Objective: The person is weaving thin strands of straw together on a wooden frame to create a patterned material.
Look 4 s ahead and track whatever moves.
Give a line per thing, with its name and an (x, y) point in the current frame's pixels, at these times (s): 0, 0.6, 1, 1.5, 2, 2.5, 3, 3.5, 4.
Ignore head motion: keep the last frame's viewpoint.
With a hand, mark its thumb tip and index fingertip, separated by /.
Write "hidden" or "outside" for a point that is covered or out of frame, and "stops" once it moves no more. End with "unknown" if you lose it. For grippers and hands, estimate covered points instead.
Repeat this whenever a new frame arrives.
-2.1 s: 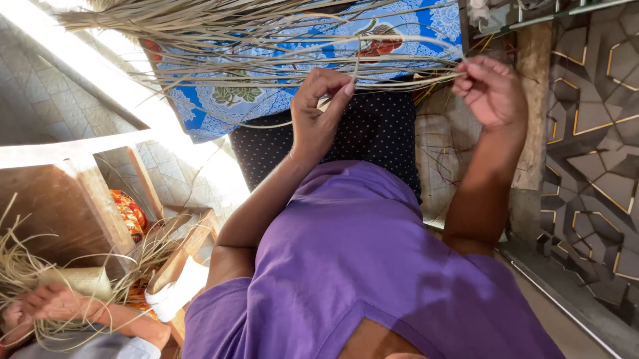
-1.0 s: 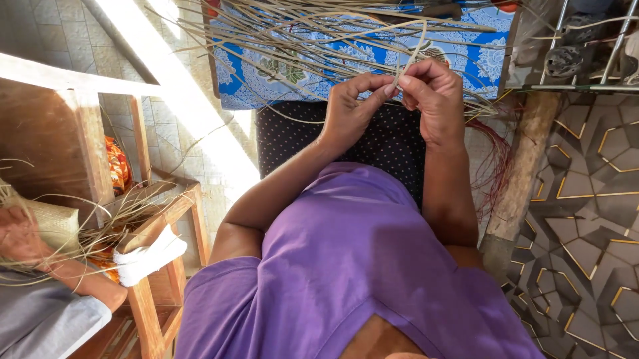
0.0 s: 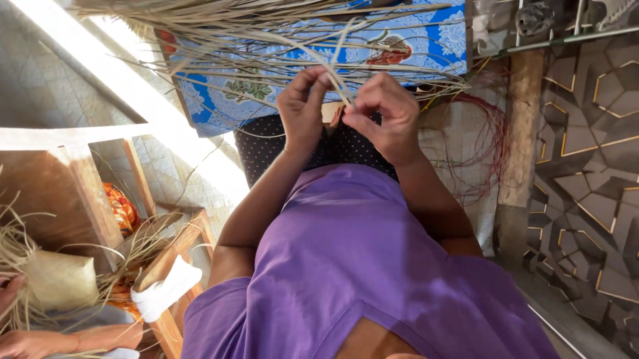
interlaced straw strands: (332, 76) (336, 70) (336, 73) (335, 75) (339, 78) (332, 83) (336, 59) (334, 67) (338, 67)
thin straw strand: hidden hidden hidden (422, 69) (426, 63) (459, 99) (323, 195) (298, 29) (300, 32)
right hand: (341, 112)/(354, 115) (436, 163)/(432, 163) (482, 86)/(480, 85) (457, 67)/(459, 67) (469, 70)/(464, 69) (577, 33)/(543, 32) (288, 130)/(300, 127) (333, 58)/(331, 54) (341, 64)/(343, 59)

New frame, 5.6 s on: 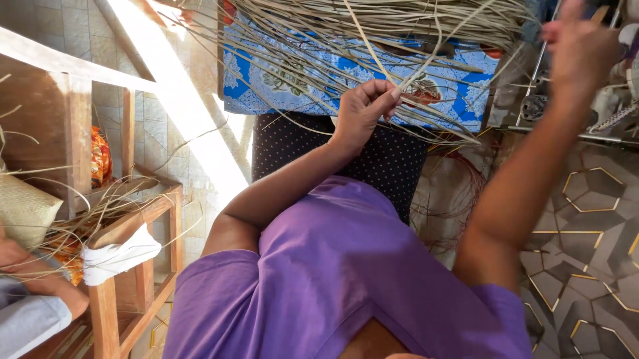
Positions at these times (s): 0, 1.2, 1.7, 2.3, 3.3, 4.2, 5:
interlaced straw strands: (398, 90) (412, 75) (421, 75) (411, 76) (411, 78) (410, 80) (406, 84)
thin straw strand: hidden hidden hidden hidden (494, 105) (484, 130) (484, 136)
left hand: (398, 90)/(399, 96) (416, 82)/(412, 81) (423, 78)/(419, 83) (413, 81)/(411, 85) (412, 82)/(409, 87) (409, 85)/(408, 88) (406, 89)/(404, 89)
right hand: outside/(550, 30) (368, 187)/(363, 177) (493, 157)/(488, 152) (483, 124)/(480, 125) (505, 113)/(516, 100) (506, 133)/(512, 131) (550, 149)/(534, 154)

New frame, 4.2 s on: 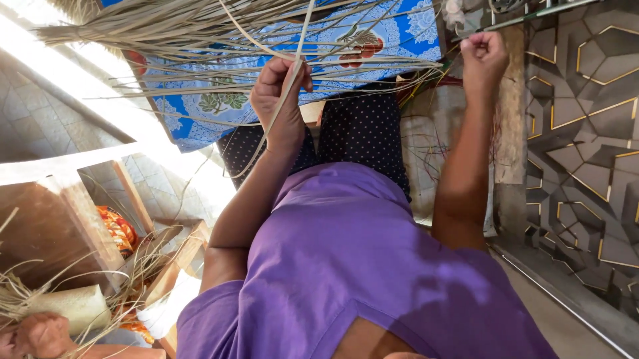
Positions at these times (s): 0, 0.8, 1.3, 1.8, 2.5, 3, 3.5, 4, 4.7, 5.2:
interlaced straw strands: (299, 60) (303, 62) (288, 69) (298, 76) (301, 64) (298, 68) (297, 70) (298, 78) (313, 74) (292, 72)
thin straw strand: (439, 55) (426, 69) (385, 74) (292, 78) hidden hidden hidden hidden hidden hidden
left hand: (300, 65)/(302, 68) (305, 68)/(305, 69) (285, 73)/(293, 75) (298, 80)/(304, 84) (301, 72)/(306, 75) (300, 72)/(303, 74) (301, 69)/(303, 74) (308, 73)/(307, 81) (304, 81)/(306, 91) (307, 70)/(306, 75)
right hand: (464, 47)/(468, 43) (500, 54)/(486, 66) (454, 38)/(453, 49) (294, 70)/(303, 75) (311, 63)/(312, 58) (297, 65)/(297, 63) (296, 72)/(292, 69) (286, 82)/(286, 61) (336, 0)/(331, 18) (271, 84)/(266, 80)

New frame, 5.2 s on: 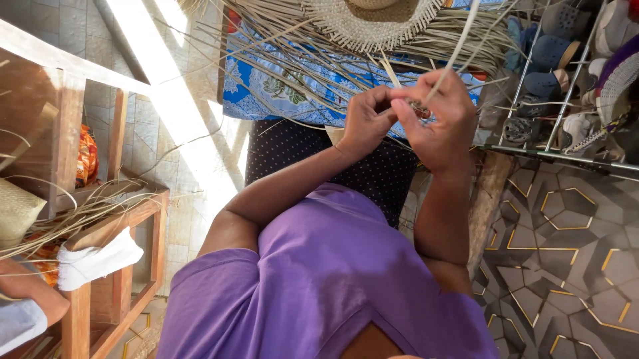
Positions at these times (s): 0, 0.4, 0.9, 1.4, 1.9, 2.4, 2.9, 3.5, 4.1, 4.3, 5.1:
interlaced straw strands: (404, 98) (397, 94) (401, 95) (406, 92) (399, 81) (400, 80) (398, 78) (409, 92) (414, 98) (416, 101) (407, 99)
left hand: (407, 103)/(403, 106) (401, 105)/(394, 117) (394, 104)/(395, 112) (393, 87)/(393, 89) (393, 83)/(394, 85) (393, 76)/(394, 81) (396, 78)/(395, 81) (400, 91)/(401, 98) (405, 96)/(404, 95) (403, 97)/(405, 100) (399, 101)/(401, 102)
right hand: (395, 97)/(393, 92) (393, 95)/(385, 69) (401, 77)/(406, 85) (415, 109)/(423, 110) (413, 99)/(409, 96) (398, 111)/(397, 107) (406, 107)/(405, 106) (424, 141)/(437, 132) (391, 122)/(408, 62) (398, 115)/(397, 91) (411, 85)/(410, 90)

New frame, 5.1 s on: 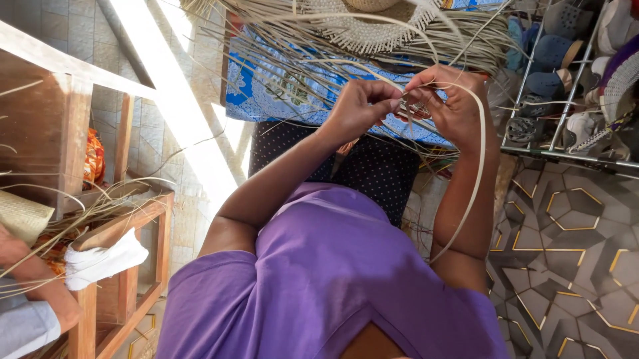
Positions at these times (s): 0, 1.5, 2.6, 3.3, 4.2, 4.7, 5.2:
left hand: (399, 102)/(402, 102) (396, 96)/(394, 102) (399, 89)/(394, 98) (398, 89)/(391, 100) (408, 96)/(401, 105) stops
right hand: (410, 85)/(410, 91) (417, 101)/(419, 98) (426, 118)/(422, 119) (416, 111)/(411, 114) (413, 84)/(415, 86) (405, 108)/(403, 106) (404, 95)/(412, 91)

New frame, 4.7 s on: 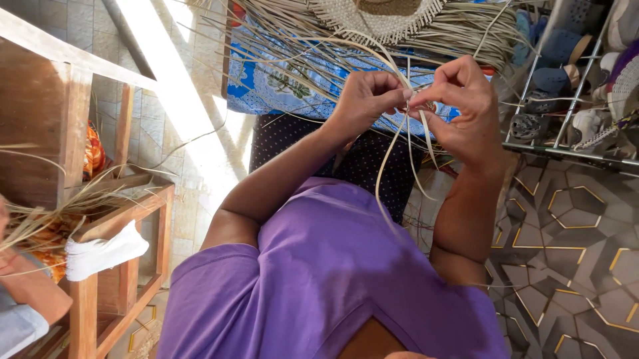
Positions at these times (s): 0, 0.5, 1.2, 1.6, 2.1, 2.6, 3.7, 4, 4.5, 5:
left hand: (412, 93)/(407, 103) (415, 92)/(411, 101) (409, 86)/(409, 90) (404, 84)/(401, 88) (406, 79)/(402, 91) (408, 87)/(407, 97) (413, 89)/(409, 99) (405, 86)/(405, 95) (401, 90)/(401, 97) (394, 91)/(398, 94)
right hand: (412, 103)/(411, 101) (412, 90)/(421, 86) (418, 107)/(408, 85) (396, 89)/(408, 85) (396, 95)/(418, 62) (405, 93)/(413, 80) (409, 94)/(406, 62) (414, 90)/(407, 86) (411, 85)/(409, 84) (405, 99)/(404, 103)

